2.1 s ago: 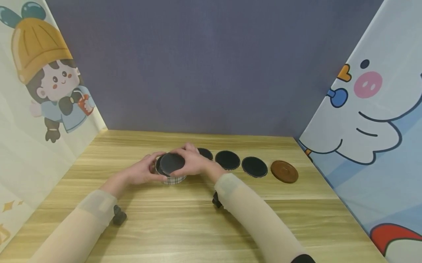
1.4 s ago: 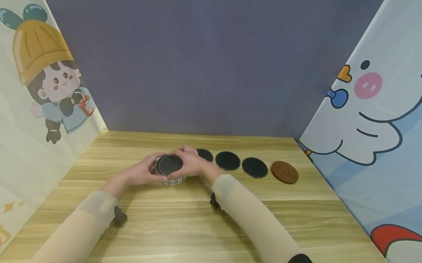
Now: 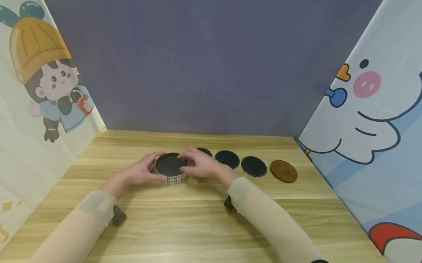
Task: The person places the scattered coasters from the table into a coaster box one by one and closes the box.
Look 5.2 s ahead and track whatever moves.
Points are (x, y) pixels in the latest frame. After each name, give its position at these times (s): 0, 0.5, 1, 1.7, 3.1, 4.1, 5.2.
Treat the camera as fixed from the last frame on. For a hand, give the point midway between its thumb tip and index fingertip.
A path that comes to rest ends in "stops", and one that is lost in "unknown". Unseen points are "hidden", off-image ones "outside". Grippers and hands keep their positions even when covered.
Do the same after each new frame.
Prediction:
black round coaster: (254, 167) (254, 167) (254, 167) (254, 166) (253, 173) (238, 186) (227, 188)
right hand: (180, 164) (205, 169) (240, 165) (255, 165) (251, 175) (237, 189) (226, 191)

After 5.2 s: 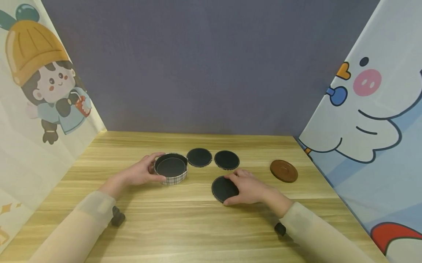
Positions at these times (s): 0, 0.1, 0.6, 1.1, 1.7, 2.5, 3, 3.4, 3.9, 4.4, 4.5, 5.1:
black round coaster: (226, 189) (225, 190) (224, 192) (223, 192) (222, 190) (214, 177) (206, 172) (200, 171) (195, 168) (188, 164) (186, 164) (178, 164)
right hand: (226, 191) (225, 192) (224, 194) (222, 194) (221, 191) (213, 177) (206, 172) (200, 171) (194, 167) (188, 164) (186, 164) (178, 164)

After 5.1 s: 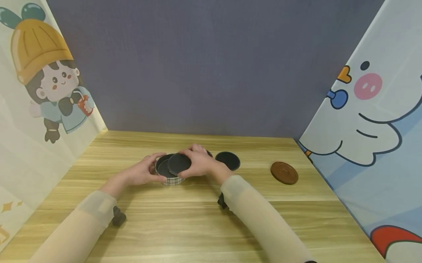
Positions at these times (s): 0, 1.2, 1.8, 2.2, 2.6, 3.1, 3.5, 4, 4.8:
black round coaster: (179, 164) (171, 165) stops
right hand: (179, 164) (170, 165) (169, 167) (171, 166) (186, 164) (214, 163) (224, 161) stops

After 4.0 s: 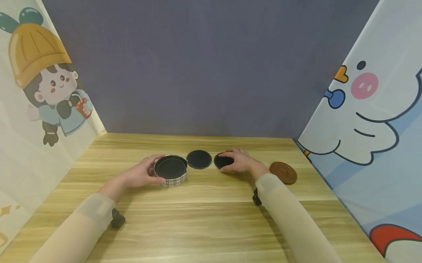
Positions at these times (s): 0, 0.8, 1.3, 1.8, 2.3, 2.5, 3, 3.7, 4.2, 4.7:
black round coaster: (226, 162) (226, 162) (226, 163) (228, 171) (228, 180) (228, 183) (224, 191) (221, 195) stops
right hand: (221, 163) (222, 163) (222, 165) (223, 174) (224, 184) (223, 188) (220, 198) (215, 199) (216, 199) (218, 196)

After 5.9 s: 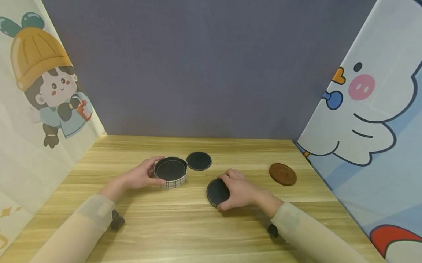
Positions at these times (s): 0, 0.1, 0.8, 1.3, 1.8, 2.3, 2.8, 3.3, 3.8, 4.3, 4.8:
black round coaster: (220, 193) (220, 191) (212, 185) (204, 178) (197, 171) (190, 167) (184, 166) (179, 167) (175, 169) stops
right hand: (219, 193) (219, 192) (209, 185) (202, 178) (195, 172) (188, 167) (182, 166) (177, 167) (173, 169) (171, 169) (169, 170)

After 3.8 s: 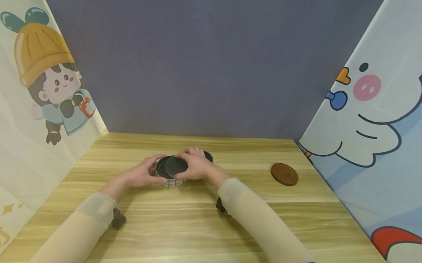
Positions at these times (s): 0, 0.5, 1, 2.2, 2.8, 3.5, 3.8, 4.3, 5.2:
right hand: (175, 167) (173, 167) (171, 168) (169, 168) (171, 168) (194, 166) (206, 166) (214, 166) (197, 161)

